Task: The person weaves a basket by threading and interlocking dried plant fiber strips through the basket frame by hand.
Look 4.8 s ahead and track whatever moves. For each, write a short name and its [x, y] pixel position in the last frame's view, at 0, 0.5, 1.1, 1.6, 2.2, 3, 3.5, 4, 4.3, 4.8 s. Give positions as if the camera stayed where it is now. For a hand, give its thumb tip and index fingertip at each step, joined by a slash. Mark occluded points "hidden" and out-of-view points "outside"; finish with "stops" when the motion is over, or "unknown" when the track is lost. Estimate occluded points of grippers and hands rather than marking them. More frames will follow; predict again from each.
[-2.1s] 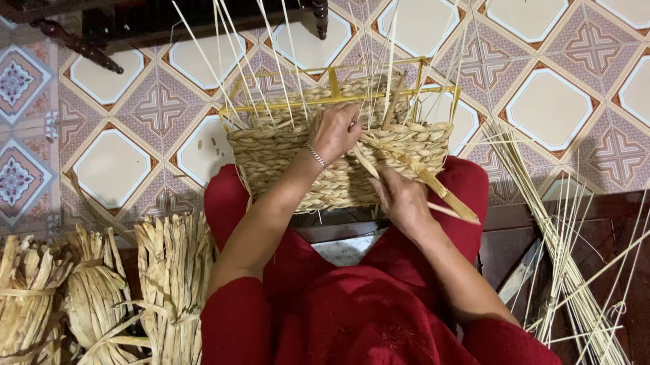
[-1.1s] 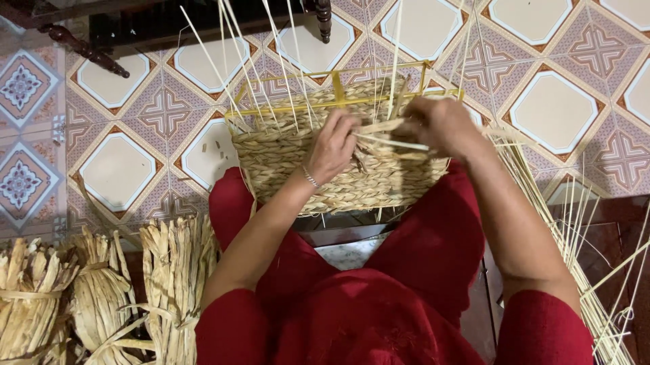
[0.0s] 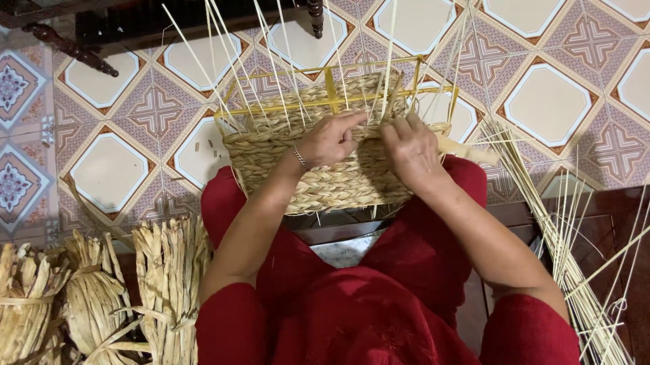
dried fiber strip: [462, 151] [461, 155] [382, 159] [379, 135] [447, 152] [481, 134] [369, 145] [458, 168] [398, 133] [408, 178]
left hand: [348, 143]/[361, 120] [348, 143]/[361, 117] [364, 139]/[367, 139] [363, 136]/[361, 127] [369, 115]/[363, 116] [364, 142]/[363, 120] [349, 139]/[352, 136] [356, 121]/[366, 109] [371, 132]/[379, 110] [383, 132]/[373, 130]
right hand: [392, 134]/[384, 124] [387, 137]/[387, 141] [395, 126]/[404, 124] [399, 150]/[407, 130] [368, 164]/[385, 143] [379, 136]/[378, 132] [369, 123]/[382, 120] [399, 151]/[390, 135] [405, 130]/[415, 126] [411, 126]/[413, 131]

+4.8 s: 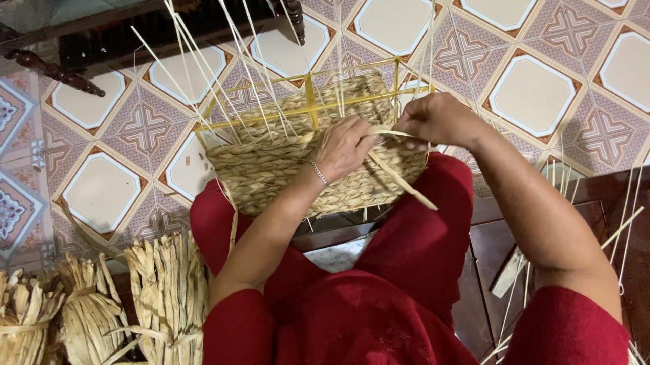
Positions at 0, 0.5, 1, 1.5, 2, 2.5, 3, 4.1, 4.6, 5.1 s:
woven basket on yellow wire frame: [319, 156] [317, 158] [317, 160] [317, 160] [314, 159] [317, 159] [315, 156] [305, 158] stops
dried fiber strip: [401, 180] [375, 130] [403, 165] [385, 135] [404, 133] [394, 126] [421, 150] [430, 132] [471, 118] [415, 147]
left hand: [372, 136]/[363, 134] [354, 141]/[355, 138] [360, 140]/[357, 142] [358, 113]/[346, 87] [358, 131]/[383, 115] [375, 136]/[387, 132] [374, 129]/[376, 126] [374, 120]/[380, 119] [390, 150]/[384, 143] [379, 130]/[388, 124]
right hand: [400, 128]/[402, 133] [386, 129]/[397, 130] [385, 126]/[388, 133] [399, 138]/[396, 127] [404, 156]/[398, 144] [397, 120]/[413, 118] [403, 131]/[418, 118] [396, 139]/[397, 139] [402, 148]/[418, 129] [404, 116]/[418, 115]

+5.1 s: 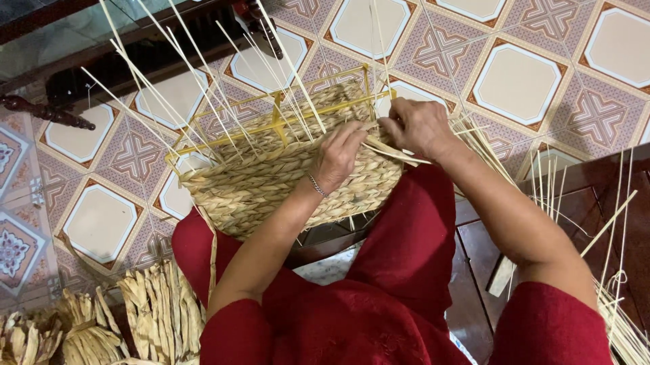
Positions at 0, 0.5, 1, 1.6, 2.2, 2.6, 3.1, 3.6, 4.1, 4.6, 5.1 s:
woven basket on yellow wire frame: [288, 167] [294, 168] [294, 168] [306, 174] [311, 174] [306, 180] [300, 178] [297, 173] stops
long dried fiber strip: hidden hidden hidden hidden hidden [166, 350] [380, 180] [415, 135] [479, 158] [504, 157] [503, 178]
left hand: [358, 137]/[367, 131] [369, 126]/[368, 122] [365, 114]/[358, 119] [197, 207]/[191, 198] [161, 296]/[158, 299] [227, 244]/[241, 222] [352, 156]/[354, 157] [371, 126]/[371, 113] [360, 141]/[361, 135] [363, 121]/[360, 118] [373, 126]/[379, 121]
right hand: [382, 121]/[396, 119] [390, 128]/[403, 118] [386, 129]/[395, 134] [397, 120]/[405, 123] [404, 123]/[413, 121] [396, 135]/[400, 134] [457, 121]/[438, 130] [588, 25]/[605, 21] [385, 135]/[384, 138] [378, 135]/[384, 130] [403, 136]/[408, 135]

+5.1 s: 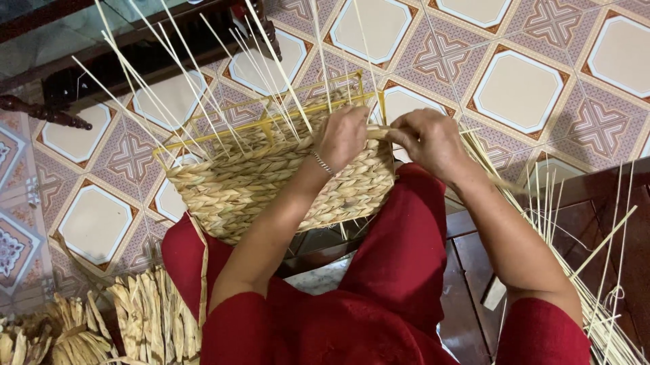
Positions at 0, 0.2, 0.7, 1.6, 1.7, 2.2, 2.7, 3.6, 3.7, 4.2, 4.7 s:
dried fiber strip: hidden hidden [411, 141] [394, 129] [396, 126] [391, 129] [383, 134] [402, 152] [399, 149] [403, 150] [406, 148]
long dried fiber strip: [487, 174] [492, 179] [446, 199] [524, 222] [531, 174] [393, 44] [361, 48] [319, 60] [386, 98] [399, 99] [474, 76]
left hand: [360, 122]/[366, 117] [363, 140]/[374, 118] [366, 131]/[369, 123] [357, 134]/[377, 117] [359, 148]/[381, 123] [363, 116]/[361, 114] [364, 113]/[356, 102] [369, 135]/[372, 137] [364, 135]/[369, 127] [367, 136]/[370, 136] [378, 132]/[381, 121]
right hand: [388, 131]/[394, 131] [388, 130]/[386, 123] [388, 123]/[398, 123] [408, 162]/[411, 157] [413, 144]/[425, 144] [425, 93]/[430, 95] [398, 105]/[399, 114] [382, 108]/[385, 98] [397, 107]/[399, 98] [417, 89]/[410, 104] [486, 71]/[511, 46]

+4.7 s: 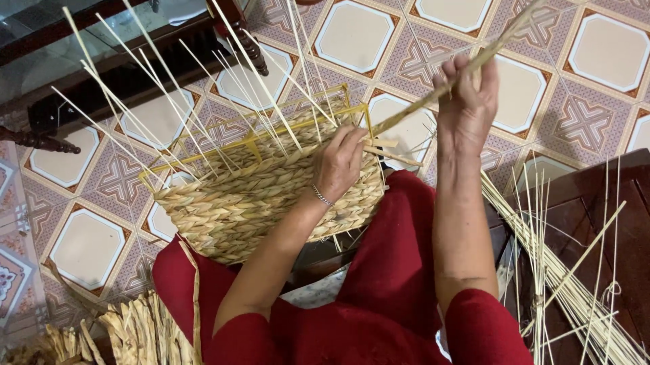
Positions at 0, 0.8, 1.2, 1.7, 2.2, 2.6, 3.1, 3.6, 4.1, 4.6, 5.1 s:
woven basket on yellow wire frame: [266, 182] [269, 183] [270, 181] [269, 178] [269, 181] [271, 181] [271, 180] [280, 189] [282, 187] [272, 191] [264, 193]
dried fiber strip: [391, 155] [390, 146] [395, 132] [399, 115] hidden hidden hidden hidden hidden hidden hidden
long dried fiber strip: [452, 81] [236, 147] [240, 158] [294, 174] [365, 243] [366, 240] [356, 240] [352, 242] [354, 246] [354, 243] [350, 251]
long dried fiber strip: hidden hidden hidden hidden hidden hidden hidden hidden hidden [125, 307] [245, 205]
left hand: [363, 140]/[365, 129] [350, 132]/[356, 125] [353, 139]/[359, 129] [358, 145]/[365, 134] [353, 153]/[364, 137] [363, 131]/[347, 103] [344, 150]/[341, 145] [142, 316]/[118, 312] [157, 331]/[156, 330] [128, 318]/[124, 313] [332, 156]/[329, 148]
right hand: [463, 76]/[485, 51] [392, 153]/[391, 134] [373, 133]/[376, 129] [388, 118]/[382, 119] [373, 115]/[368, 116] [371, 122]/[365, 126] [366, 123]/[377, 109] [370, 125]/[380, 110] [370, 123]/[378, 113] [365, 123]/[374, 115] [380, 124]/[373, 120]

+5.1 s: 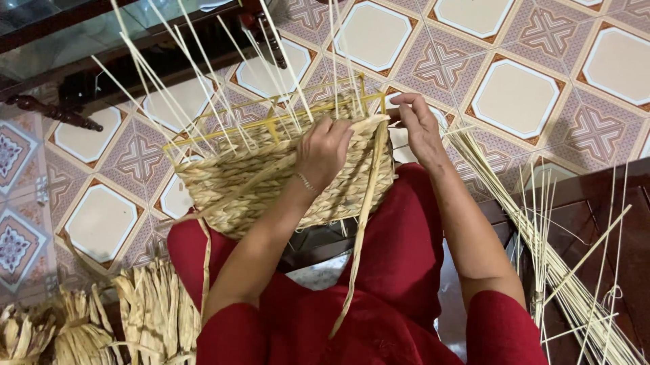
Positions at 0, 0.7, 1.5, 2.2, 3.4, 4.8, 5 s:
long dried fiber strip: [362, 225] [345, 224] [303, 45] [290, 137] [189, 121] [264, 156] [245, 166]
long dried fiber strip: [266, 172] [270, 176] [261, 203] [228, 272] hidden [341, 161] [237, 177]
left hand: [352, 132]/[350, 125] [377, 154]/[383, 137] [354, 120]/[352, 120] [380, 149]/[381, 137] [349, 137]/[351, 127] [334, 178]/[325, 168] [301, 154]/[305, 144]
right hand: [400, 107]/[394, 103] [380, 110]/[378, 102] [376, 120]/[376, 118] [379, 120]/[376, 118] [367, 122]/[368, 120] [348, 120]/[347, 112] [349, 125]/[344, 119]

